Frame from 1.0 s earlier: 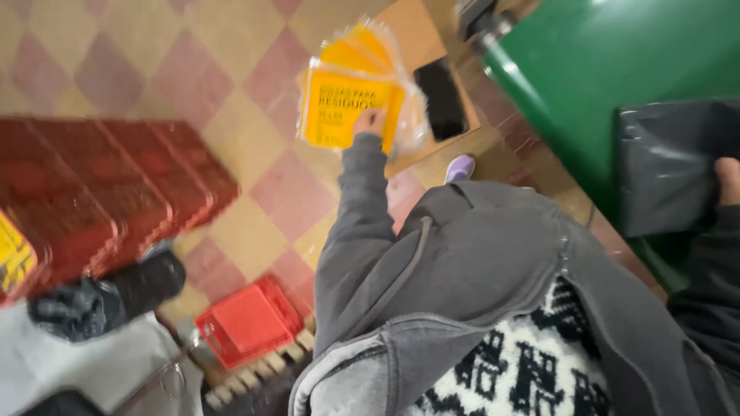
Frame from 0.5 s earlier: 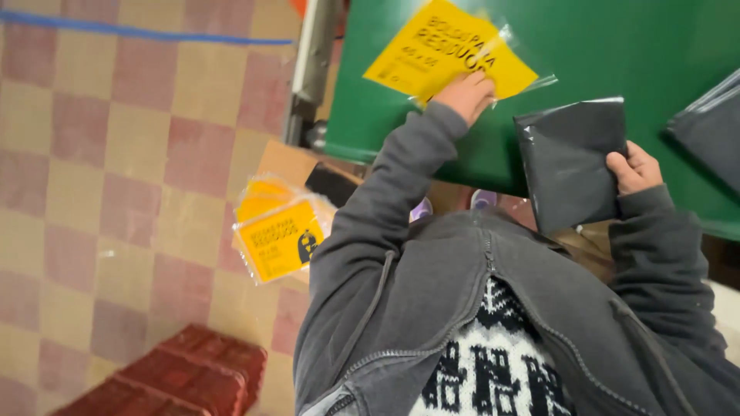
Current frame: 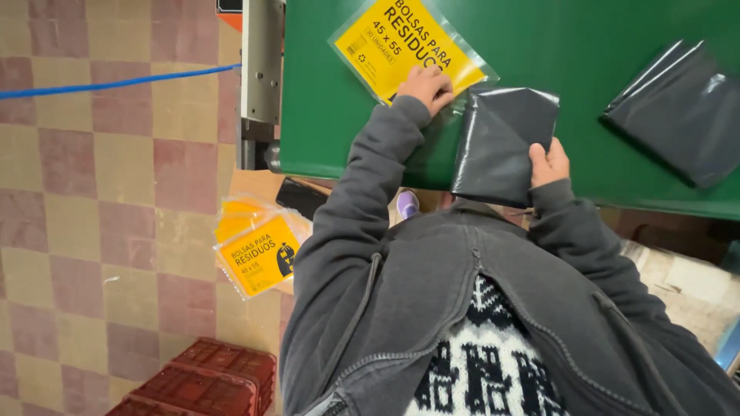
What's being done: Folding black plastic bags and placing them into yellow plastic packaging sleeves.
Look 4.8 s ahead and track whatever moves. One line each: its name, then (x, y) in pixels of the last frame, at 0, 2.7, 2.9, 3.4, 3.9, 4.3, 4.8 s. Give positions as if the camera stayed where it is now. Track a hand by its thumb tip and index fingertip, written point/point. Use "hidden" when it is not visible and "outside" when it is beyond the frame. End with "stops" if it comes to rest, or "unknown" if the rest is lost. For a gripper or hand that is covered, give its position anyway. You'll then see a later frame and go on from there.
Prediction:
yellow packaging sleeve: (407, 52) (420, 95) stops
yellow packaging sleeve: (260, 255) (254, 187) (380, 98) (627, 42) (618, 36) (636, 33) (629, 35)
black plastic bag bundle: (676, 113) (677, 103) (684, 114) (706, 142) (634, 178) (595, 168) (573, 152)
left hand: (454, 99)/(448, 94) (258, 182)/(262, 186) (427, 120)/(425, 111) (583, 127)/(590, 100) (591, 108)/(591, 97) (618, 122)/(619, 95) (529, 103)/(516, 97)
right hand: (532, 146)/(529, 133) (687, 119)/outside (692, 118)/outside (726, 157)/(724, 141) (653, 192)/(648, 176) (603, 176)/(610, 146) (622, 113)/(618, 113)

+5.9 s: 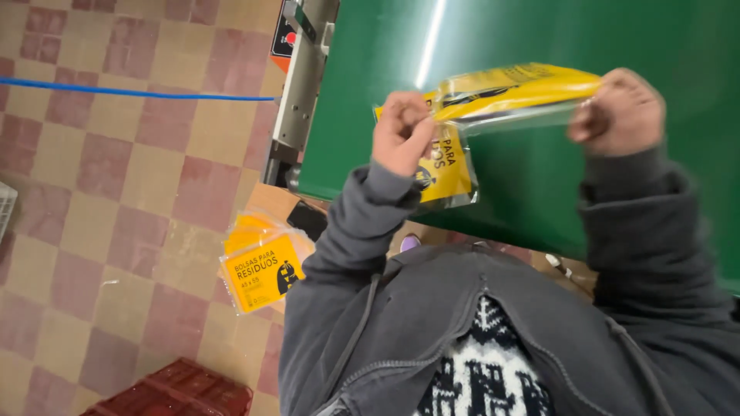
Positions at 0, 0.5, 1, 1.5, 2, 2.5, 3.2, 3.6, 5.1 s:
yellow packaging sleeve: (445, 168) hidden hidden hidden hidden hidden (676, 369) (670, 375) (732, 400)
yellow packaging sleeve: (515, 95) (423, 132) (426, 139) (432, 141) (561, 389) outside outside outside outside
left hand: (429, 121)/(422, 109) (437, 142)/(433, 107) (441, 167)/(428, 117) (427, 169)/(418, 123) (547, 373)/(580, 360) outside outside outside outside
right hand: (601, 92)/(601, 98) (471, 176)/(478, 178) (474, 173)/(474, 179) (478, 155)/(478, 163) (609, 401)/(614, 393) outside outside outside outside

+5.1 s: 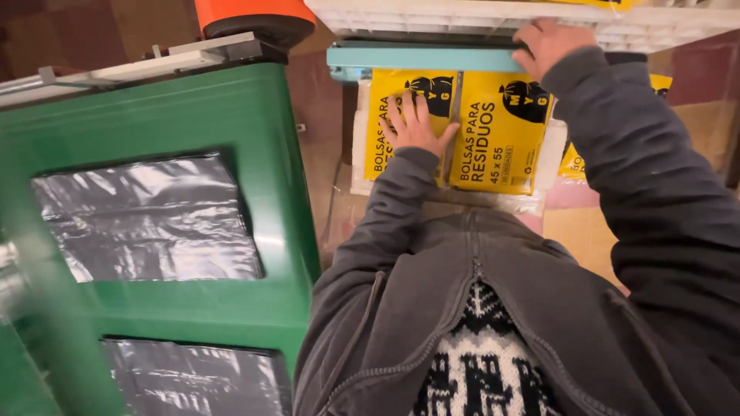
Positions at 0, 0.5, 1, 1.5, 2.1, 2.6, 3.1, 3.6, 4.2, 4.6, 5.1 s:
yellow packaging sleeve: (407, 127) (406, 127) (409, 123) (408, 122) (411, 127) (418, 127) (420, 141) hidden hidden hidden hidden
yellow packaging sleeve: (499, 133) (499, 133) (499, 133) (499, 133) (499, 133) (503, 132) (498, 150) (438, 169) (499, 71) outside hidden
black plastic bag bundle: (150, 220) (150, 220) (150, 220) (150, 220) (150, 220) (150, 220) (150, 220) (150, 220) (150, 220) (150, 220) (211, 210)
teal heat sealer: (483, 60) (468, 64) (468, 63) (467, 62) (477, 56) (448, 39) stops
left hand: (456, 126)/(419, 93) (442, 114)/(418, 103) (449, 114)/(405, 81) (448, 118)/(400, 84) (438, 115)/(388, 90) (416, 102)/(368, 90) (406, 119)/(394, 104) (423, 155)/(401, 135) (503, 169)/(500, 147) (370, 252)/(337, 247) (309, 257)/(283, 258)
right hand: (514, 51)/(526, 42) (511, 62)/(518, 50) (514, 61)/(524, 49) (515, 59)/(523, 48) (514, 54)/(523, 45) (547, 98)/(555, 95) (518, 124)/(516, 113) (460, 138)/(452, 135) (534, 56)/(534, 19) outside (258, 148)/(239, 123)

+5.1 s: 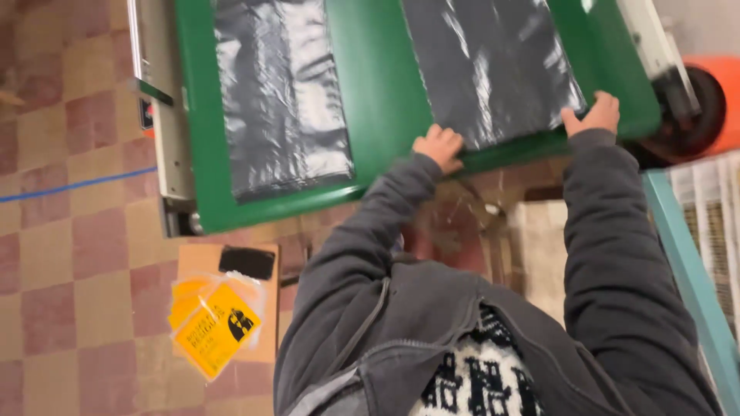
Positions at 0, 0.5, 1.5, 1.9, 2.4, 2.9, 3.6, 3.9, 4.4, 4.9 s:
black plastic bag bundle: (491, 64) (471, 36) (448, 66) (453, 56) (465, 77) (471, 75) (470, 89) (476, 104) (415, 93) (415, 93)
black plastic bag bundle: (283, 92) (283, 92) (283, 92) (283, 92) (283, 92) (283, 92) (283, 92) (283, 92) (285, 131) (298, 124)
left hand: (459, 165)/(459, 140) (463, 154)/(455, 122) (394, 71)/(390, 73) (399, 68)/(391, 79) (390, 73)/(388, 78) (460, 106)/(449, 65) (451, 124)/(451, 134) (440, 100)/(430, 103) (305, 147)/(274, 127) (295, 190)/(269, 155)
right hand: (566, 110)/(597, 93) (568, 74)/(585, 56) (490, 13)/outside outside (541, 101)/(527, 93) (445, 65)/(454, 41) (463, 165)/(453, 148) (502, 134)/(506, 140) (364, 137)/(369, 130) (323, 134)/(338, 136)

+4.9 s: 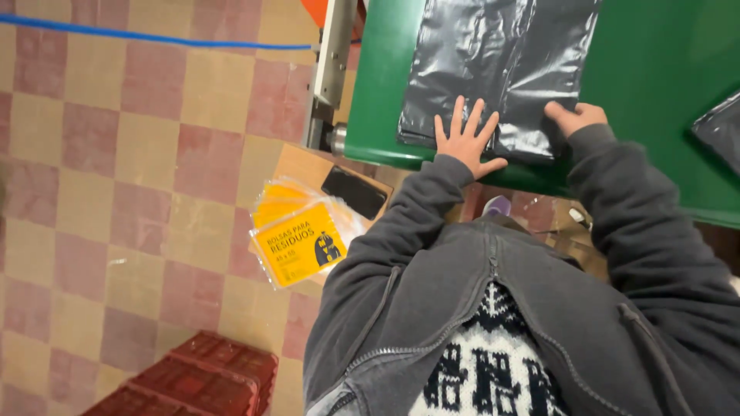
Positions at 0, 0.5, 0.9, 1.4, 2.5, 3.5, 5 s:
black plastic bag bundle: (499, 69) (525, 64) (542, 53) (515, 50) (519, 86) (518, 104) (530, 117)
left hand: (505, 167)/(497, 114) (436, 158)/(446, 132) (484, 31)/(477, 29) (463, 15)/(452, 11) (446, 18)/(434, 19) (475, 140)/(485, 109) (487, 129)/(472, 117)
right hand: (553, 105)/(558, 111) (584, 139)/(619, 99) (701, 26)/(669, 46) outside (594, 97)/(605, 78) (478, 155)/(495, 110) (548, 95)/(566, 84)

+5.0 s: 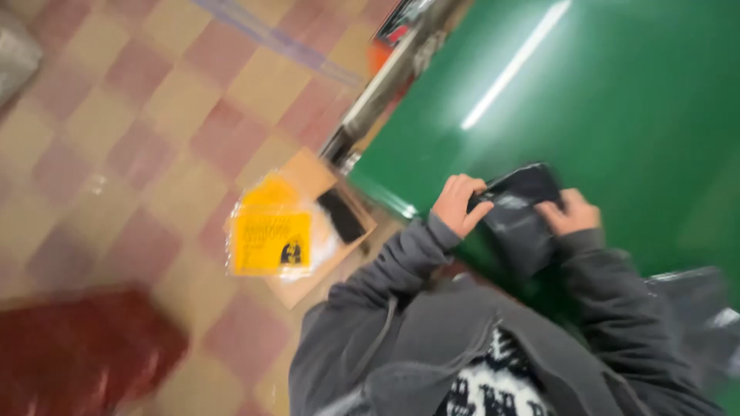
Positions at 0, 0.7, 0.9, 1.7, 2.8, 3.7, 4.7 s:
yellow packaging sleeve: (271, 242) (263, 245) (263, 243) (579, 160) (589, 155) (553, 184) (487, 236)
black plastic bag bundle: (523, 217) (528, 229) (529, 232) (576, 277) (528, 252) (525, 255) (487, 293)
left hand: (485, 204)/(477, 189) (303, 250)/(299, 250) (295, 238)/(295, 242) (551, 209)/(550, 205) (569, 214)/(571, 200) (496, 215)/(497, 207) (446, 265)/(443, 261)

